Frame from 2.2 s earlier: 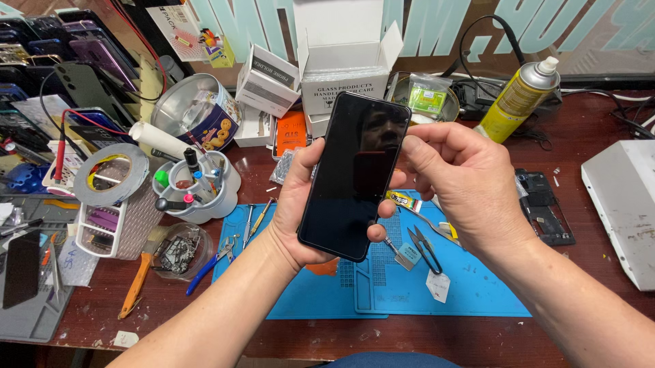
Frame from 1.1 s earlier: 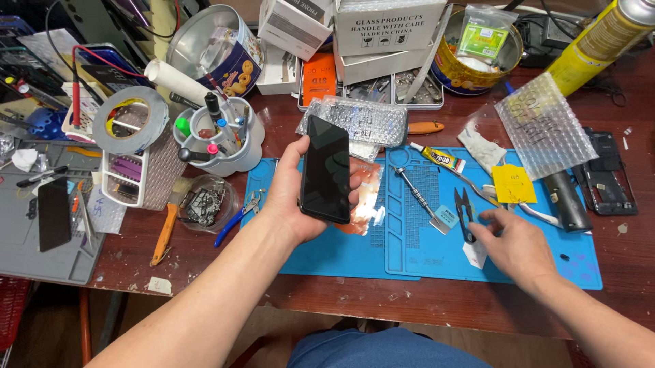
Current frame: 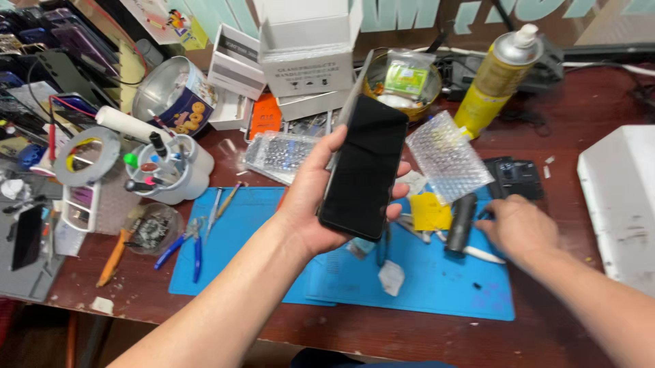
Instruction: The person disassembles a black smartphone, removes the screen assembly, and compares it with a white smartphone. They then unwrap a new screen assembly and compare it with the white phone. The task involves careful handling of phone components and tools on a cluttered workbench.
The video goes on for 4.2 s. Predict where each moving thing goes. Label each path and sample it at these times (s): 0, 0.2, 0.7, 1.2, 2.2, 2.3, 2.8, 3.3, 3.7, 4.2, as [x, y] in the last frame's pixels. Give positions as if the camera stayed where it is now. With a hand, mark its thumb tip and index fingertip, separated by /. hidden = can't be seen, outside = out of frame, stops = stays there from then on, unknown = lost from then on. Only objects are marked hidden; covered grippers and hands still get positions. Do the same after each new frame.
black smartphone: [364, 168] [416, 164] [443, 180] [440, 169] [548, 165] [623, 173] outside outside outside outside
black razor blade: hidden hidden [471, 222] [472, 219] [621, 126] outside outside outside outside outside
left hand: [339, 126]/[395, 143] [389, 120]/[447, 134] [417, 138]/[468, 146] [410, 147]/[464, 158] [528, 141]/[567, 152] [595, 160]/[637, 156] outside outside outside outside
right hand: [479, 221]/[490, 205] [473, 223]/[478, 214] [484, 227]/[480, 209] [478, 232]/[479, 215] [635, 131]/[620, 131] outside outside outside outside outside

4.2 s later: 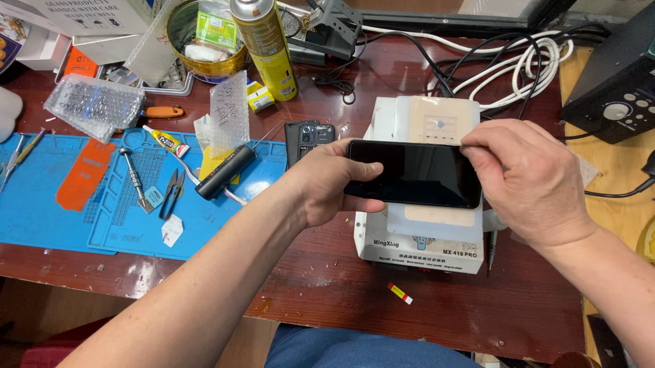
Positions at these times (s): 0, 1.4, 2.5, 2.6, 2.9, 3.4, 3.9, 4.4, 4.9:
black razor blade: [461, 146] [450, 144] [440, 144] [441, 143] [438, 142] [448, 134] [428, 138] [429, 131] [407, 132]
left hand: [379, 166]/[387, 156] [380, 162]/[382, 159] [380, 152]/[382, 156] [379, 152]/[380, 158] [381, 151]/[382, 157] stops
right hand: [470, 149]/[471, 144] [455, 148]/[457, 141] [451, 148]/[458, 142] [449, 147]/[455, 143] [444, 145]/[451, 141] [452, 142]/[462, 141] [436, 143]/[447, 142] [434, 136]/[441, 136] [412, 137]/[424, 136]

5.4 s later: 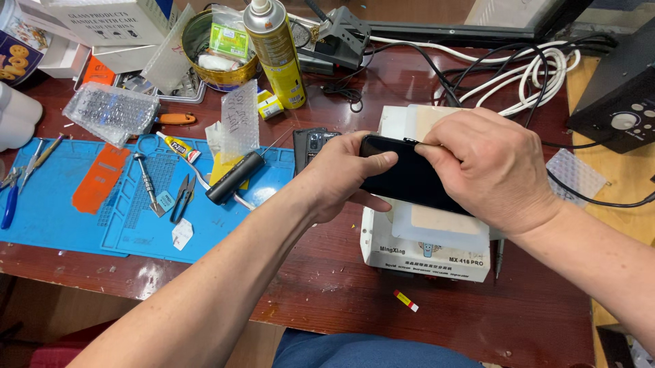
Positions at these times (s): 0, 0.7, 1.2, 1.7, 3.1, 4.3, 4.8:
black smartphone: [418, 176] [427, 181] [422, 160] [424, 158] [435, 162] stops
black razor blade: [413, 141] [415, 142] [418, 136] [418, 137] [473, 148] [456, 149] [452, 141]
left hand: [395, 156]/[400, 154] [398, 162]/[398, 159] [392, 131]/[400, 137] [394, 141]/[394, 123] [404, 128]/[396, 132] [403, 131]/[397, 136] [411, 131]/[391, 120]
right hand: [421, 148]/[435, 150] [414, 150]/[432, 157] [425, 142]/[436, 136] [425, 145]/[436, 140] [484, 150]/[488, 140] [462, 158]/[468, 150] [460, 151]/[464, 143]

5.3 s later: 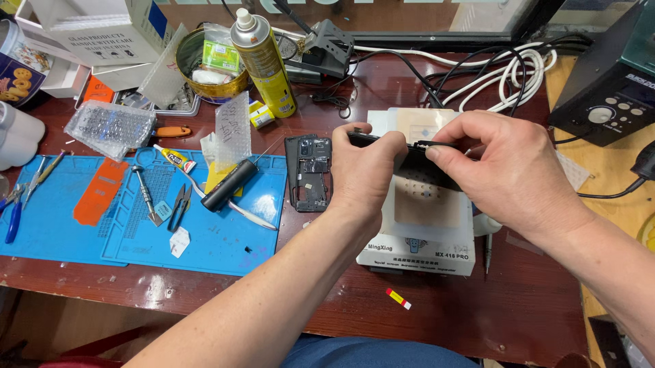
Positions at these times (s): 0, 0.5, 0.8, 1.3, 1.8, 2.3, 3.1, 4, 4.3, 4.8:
black razor blade: [427, 145] [477, 175] [495, 186] hidden hidden hidden hidden hidden hidden hidden
thin orange plastic pry card: hidden [494, 174] [494, 174] [485, 177] [484, 174] [485, 173] [437, 153] [430, 156] [430, 157] [427, 153]
left hand: [400, 144]/[367, 124] [398, 139]/[368, 129] [397, 138]/[369, 127] [396, 139]/[369, 129] [395, 139]/[368, 128] [394, 139]/[365, 128] [405, 137]/[376, 131] [405, 139]/[374, 133] stops
right hand: [433, 154]/[440, 146] [513, 129]/[521, 120] [497, 190]/[498, 181] [495, 184]/[494, 170] [490, 182]/[495, 172] [491, 173]/[495, 168] [447, 157]/[449, 151] [446, 158]/[450, 156] [444, 159]/[450, 158] [438, 150]/[443, 150]

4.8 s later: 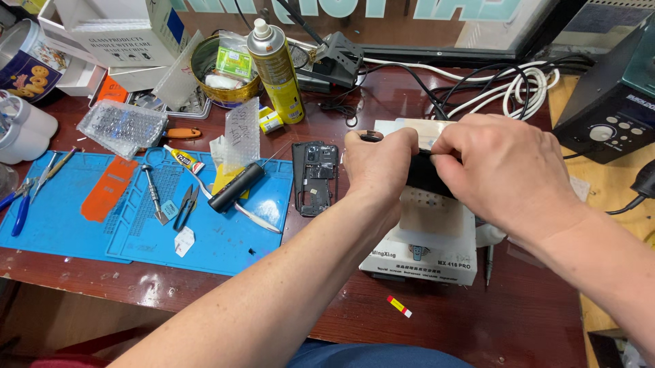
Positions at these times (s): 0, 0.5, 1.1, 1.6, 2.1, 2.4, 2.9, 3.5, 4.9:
black smartphone: [423, 170] [422, 124] [448, 112] [453, 110] [455, 113] [451, 114] [448, 112] [420, 127] [407, 147]
thin orange plastic pry card: [430, 152] [456, 125] [452, 137] [454, 130] [453, 134] [453, 130] [437, 160] [472, 142] [447, 162]
left hand: [411, 145]/[381, 142] [417, 110]/[404, 84] [443, 99]/[474, 58] [443, 97]/[473, 58] [445, 99]/[472, 60] [443, 99]/[471, 57] [441, 95]/[470, 56] [414, 79]/[383, 54] [392, 148]/[384, 134]
right hand: [441, 155]/[446, 155] [462, 135]/[461, 126] [455, 144]/[458, 143] [456, 137]/[463, 138] [454, 142]/[460, 137] [455, 138]/[464, 142] [437, 166]/[441, 165] [483, 149]/[479, 140] [447, 170]/[450, 166]

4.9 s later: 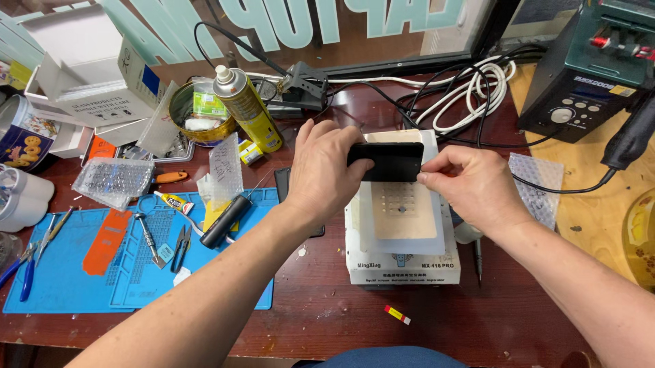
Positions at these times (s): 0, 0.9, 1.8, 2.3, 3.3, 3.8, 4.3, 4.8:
black smartphone: [381, 162] [426, 127] [427, 117] [431, 120] [430, 138] [430, 132] [439, 140] [428, 143]
thin orange plastic pry card: [423, 170] [438, 99] [447, 104] [447, 109] [445, 131] [439, 161] [438, 160] [442, 154]
left hand: [367, 165]/[357, 152] [409, 121]/[418, 95] [410, 128]/[410, 96] [414, 126]/[415, 101] [418, 148]/[416, 118] [457, 108]/[420, 117] [455, 105]/[416, 124] [447, 99]/[405, 118]
right hand: [423, 177]/[426, 173] [452, 105]/[450, 91] [450, 112]/[450, 109] [449, 117]/[447, 112] [453, 137]/[460, 131] [442, 168]/[449, 166] [442, 164]/[449, 165] [452, 161]/[459, 156]

